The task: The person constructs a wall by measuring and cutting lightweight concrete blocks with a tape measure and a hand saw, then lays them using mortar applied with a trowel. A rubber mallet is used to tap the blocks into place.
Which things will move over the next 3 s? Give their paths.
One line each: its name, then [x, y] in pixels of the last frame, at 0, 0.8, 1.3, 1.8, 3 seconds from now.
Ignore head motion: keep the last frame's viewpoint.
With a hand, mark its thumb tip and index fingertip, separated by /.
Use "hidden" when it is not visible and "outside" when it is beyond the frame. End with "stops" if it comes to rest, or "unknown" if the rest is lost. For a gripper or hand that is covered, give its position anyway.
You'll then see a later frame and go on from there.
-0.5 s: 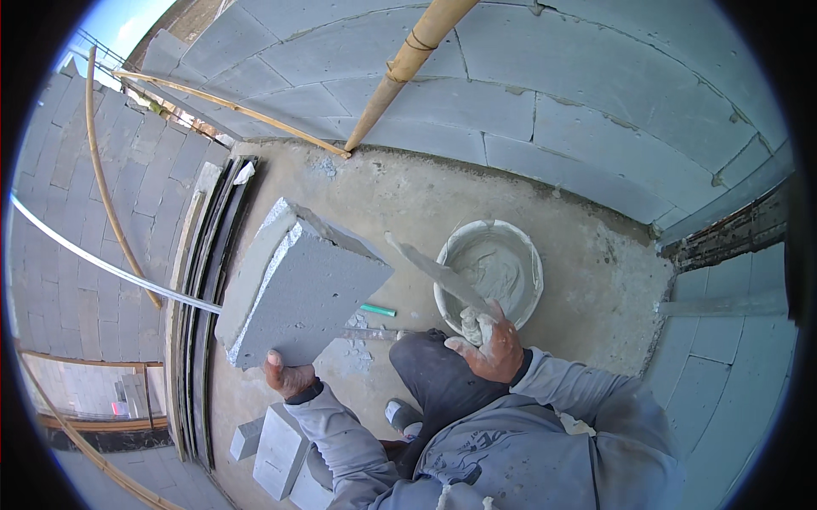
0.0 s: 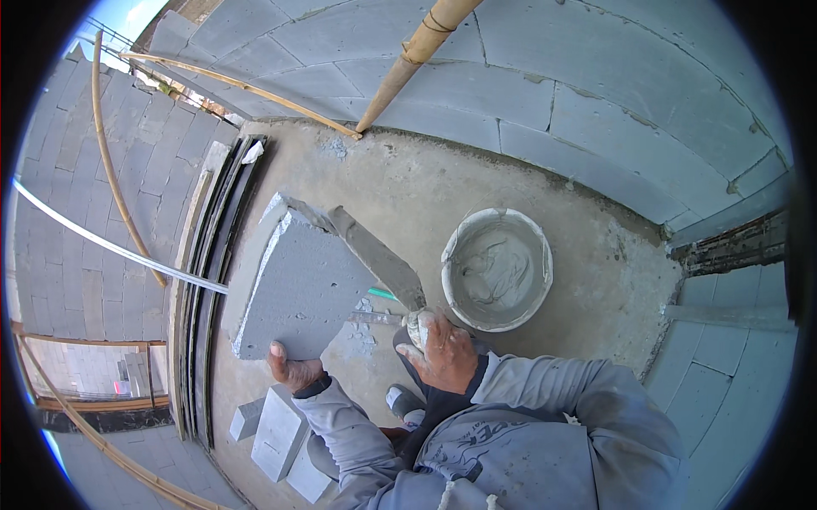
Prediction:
mortared lightweight concrete block: [299, 283] [305, 315] [316, 327] [312, 316] hidden
pointed steel trowel: [389, 270] [393, 268] [399, 288] [507, 276] hidden
left hand: [274, 350]/[265, 312] [270, 383]/[262, 347] [287, 394]/[271, 354] [282, 384]/[273, 350] [90, 343]/[84, 301]
right hand: [405, 352]/[422, 317] [453, 321]/[454, 309] [447, 319]/[449, 320] [513, 313]/[529, 303] [79, 330]/[83, 312]

